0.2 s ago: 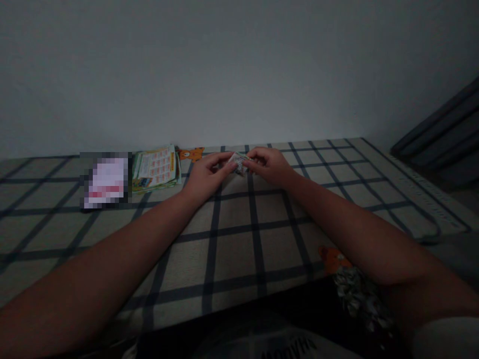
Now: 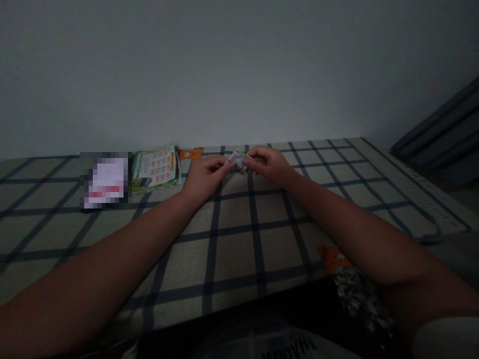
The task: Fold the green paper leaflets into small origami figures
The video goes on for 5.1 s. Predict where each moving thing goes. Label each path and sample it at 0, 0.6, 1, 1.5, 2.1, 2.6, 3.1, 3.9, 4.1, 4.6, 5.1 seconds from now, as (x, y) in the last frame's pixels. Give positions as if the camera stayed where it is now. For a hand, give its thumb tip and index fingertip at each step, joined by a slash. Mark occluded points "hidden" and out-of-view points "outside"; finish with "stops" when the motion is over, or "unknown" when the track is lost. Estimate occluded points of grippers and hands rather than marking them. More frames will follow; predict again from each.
left hand: (236, 163)/(234, 169) (239, 169)/(238, 170) (238, 168)/(237, 171) (239, 170)/(238, 174) (239, 169)/(235, 172) (241, 170)/(239, 166) (240, 167)/(239, 168) (238, 168)/(229, 186) (237, 170)/(231, 190) (241, 169)/(231, 191) (242, 172)/(229, 189)
right hand: (241, 163)/(244, 163) (240, 167)/(244, 168) (239, 169)/(246, 170) (241, 169)/(245, 170) (240, 167)/(246, 161) (240, 163)/(247, 166) (240, 165)/(248, 169) (238, 167)/(247, 177) (237, 169)/(249, 181) (239, 169)/(249, 183) (240, 166)/(250, 178)

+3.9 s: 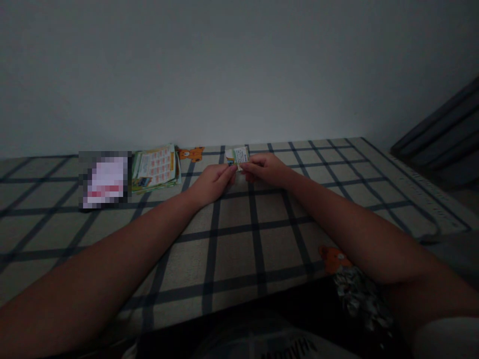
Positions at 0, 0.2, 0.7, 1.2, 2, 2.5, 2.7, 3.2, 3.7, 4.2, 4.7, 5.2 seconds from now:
small folded green and white paper leaflet: (239, 158) (236, 162) (237, 164) (240, 170) (245, 177) (240, 167) (240, 170) (236, 170) (234, 168) (236, 168) (237, 168) (242, 163)
left hand: (238, 167)/(229, 186) (237, 169)/(231, 190) (241, 168)/(231, 191) (242, 172)/(229, 189) (244, 179)/(232, 193) (242, 175)/(236, 186) (241, 171)/(237, 177) (242, 173)/(238, 169) (240, 170)/(241, 160) (240, 167)/(245, 163) (239, 167)/(245, 160) (240, 167)/(240, 161)
right hand: (238, 166)/(247, 176) (237, 169)/(249, 180) (239, 169)/(249, 183) (240, 166)/(250, 177) (239, 167)/(248, 175) (239, 167)/(249, 176) (238, 172)/(249, 179) (238, 169)/(247, 173) (238, 185)/(236, 176) (239, 175)/(240, 174) (239, 169)/(243, 172) (244, 156)/(249, 162)

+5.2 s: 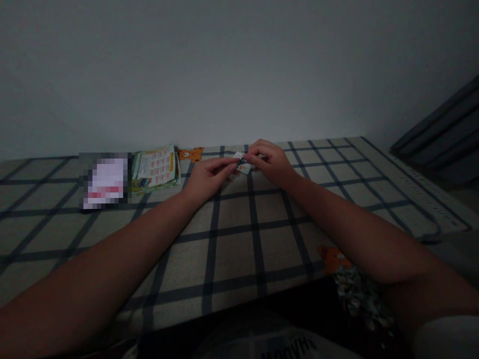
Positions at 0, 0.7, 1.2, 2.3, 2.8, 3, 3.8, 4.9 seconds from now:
left hand: (239, 167)/(240, 161) (230, 159)/(232, 159) (234, 162)/(233, 159) (238, 169)/(235, 154) (241, 173)/(235, 172) (243, 171)/(236, 173) (238, 166)/(236, 168) (240, 167)/(234, 178)
right hand: (243, 156)/(249, 162) (243, 157)/(239, 154) (242, 160)/(242, 162) (241, 165)/(241, 165) (241, 165)/(239, 160) (241, 162)/(240, 154) (240, 164)/(245, 168) (239, 166)/(247, 172)

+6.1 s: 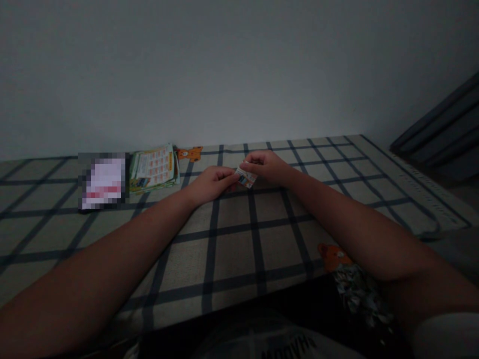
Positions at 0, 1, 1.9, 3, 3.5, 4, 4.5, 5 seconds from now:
small folded green and white paper leaflet: (245, 176) (248, 177) (248, 176) (240, 159) (235, 162) (232, 158) (230, 158) (231, 163)
left hand: (242, 177)/(234, 190) (243, 179)/(232, 193) (244, 179)/(234, 191) (236, 168)/(231, 181) (237, 165)/(233, 174) (238, 166)/(237, 164) (241, 169)/(239, 165) (241, 172)/(238, 170)
right hand: (238, 167)/(247, 172) (239, 163)/(247, 172) (240, 162)/(248, 169) (238, 164)/(243, 167) (238, 172)/(250, 174) (237, 169)/(248, 173) (239, 163)/(249, 173) (238, 167)/(237, 165)

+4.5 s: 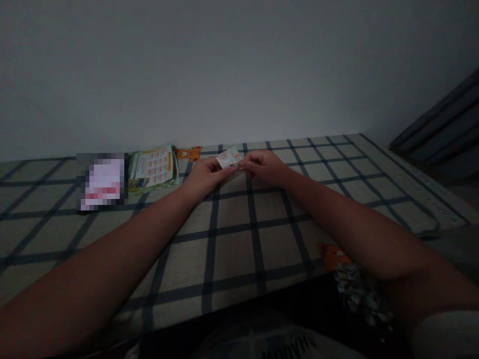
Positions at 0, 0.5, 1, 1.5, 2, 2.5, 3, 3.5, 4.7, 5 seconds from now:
small folded green and white paper leaflet: (229, 158) (230, 163) (232, 167) (232, 166) (234, 162) (236, 160) (235, 168) (238, 174) (239, 172) (238, 169)
left hand: (240, 169)/(238, 165) (240, 172)/(237, 169) (228, 157)/(229, 160) (234, 164)/(233, 159) (233, 166)/(235, 155) (235, 164)/(236, 158) (237, 168)/(234, 166) (239, 173)/(233, 172) (239, 169)/(236, 171) (238, 167)/(235, 174)
right hand: (238, 163)/(248, 173) (237, 167)/(236, 165) (242, 165)/(236, 164) (238, 173)/(234, 170) (238, 168)/(237, 166) (240, 161)/(242, 164) (237, 165)/(242, 164) (238, 166)/(241, 166) (237, 161)/(246, 167) (239, 156)/(243, 163)

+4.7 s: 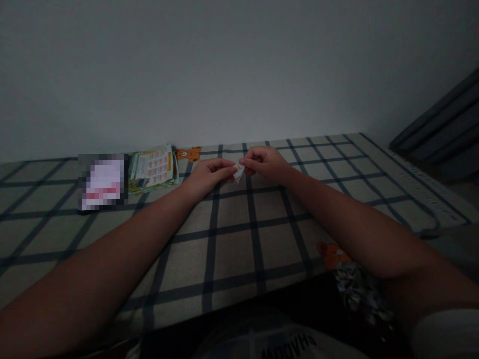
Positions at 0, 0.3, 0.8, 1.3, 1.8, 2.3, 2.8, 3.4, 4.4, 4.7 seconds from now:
left hand: (239, 169)/(236, 171) (237, 167)/(235, 174) (236, 166)/(236, 174) (236, 166)/(234, 174) (237, 171)/(238, 174) (237, 169)/(237, 170) (239, 172)/(239, 174) (236, 169)/(235, 172) (236, 170)/(230, 176) (237, 172)/(230, 179)

